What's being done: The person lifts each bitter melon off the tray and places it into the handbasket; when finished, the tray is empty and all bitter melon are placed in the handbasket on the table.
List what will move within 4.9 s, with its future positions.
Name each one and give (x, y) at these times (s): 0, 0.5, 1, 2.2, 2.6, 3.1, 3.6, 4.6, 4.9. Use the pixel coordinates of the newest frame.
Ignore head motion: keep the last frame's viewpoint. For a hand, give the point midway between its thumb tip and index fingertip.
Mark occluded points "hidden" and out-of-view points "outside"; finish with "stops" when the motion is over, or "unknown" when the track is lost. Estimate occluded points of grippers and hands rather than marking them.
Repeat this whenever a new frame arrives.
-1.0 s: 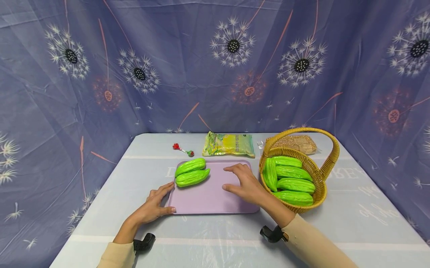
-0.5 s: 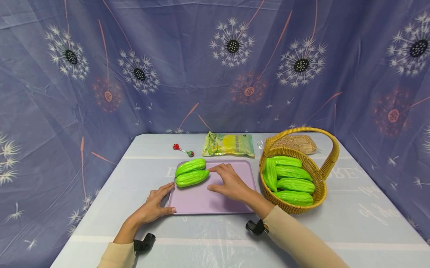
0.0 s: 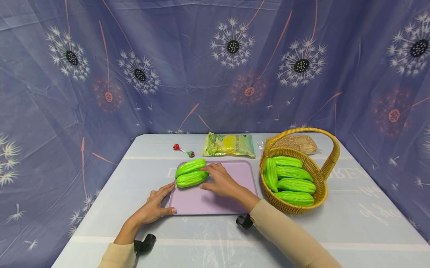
green bitter melon: (192, 179) (191, 179) (191, 179) (193, 176) (201, 175) (216, 175) (235, 176) (280, 167) (285, 165)
right hand: (199, 179) (195, 177) (193, 178) (198, 176) (205, 175) (221, 176) (241, 177) (287, 169) (293, 165)

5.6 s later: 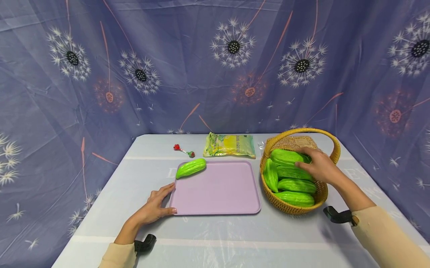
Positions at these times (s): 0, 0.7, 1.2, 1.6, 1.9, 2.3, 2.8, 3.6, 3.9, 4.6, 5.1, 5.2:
right hand: (296, 157) (295, 156) (297, 159) (295, 158) (293, 158) (294, 158) (294, 157) (293, 156) (289, 160) (273, 173) (253, 174) (249, 174)

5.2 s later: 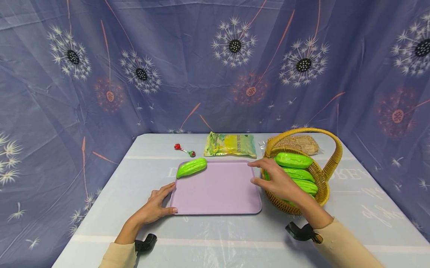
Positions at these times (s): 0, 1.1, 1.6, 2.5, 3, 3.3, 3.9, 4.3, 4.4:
right hand: (250, 174) (212, 174) (205, 170) (199, 166) (198, 165) (195, 167) (196, 170) (199, 171) (200, 171)

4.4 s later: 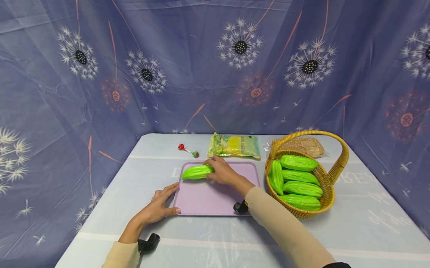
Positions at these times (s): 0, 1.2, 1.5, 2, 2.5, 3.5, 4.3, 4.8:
green bitter melon: (199, 172) (214, 174) (224, 175) (250, 176) (275, 176) (301, 176) stops
right hand: (203, 171) (221, 174) (232, 175) (259, 176) (286, 176) (313, 177) (315, 176) (309, 175)

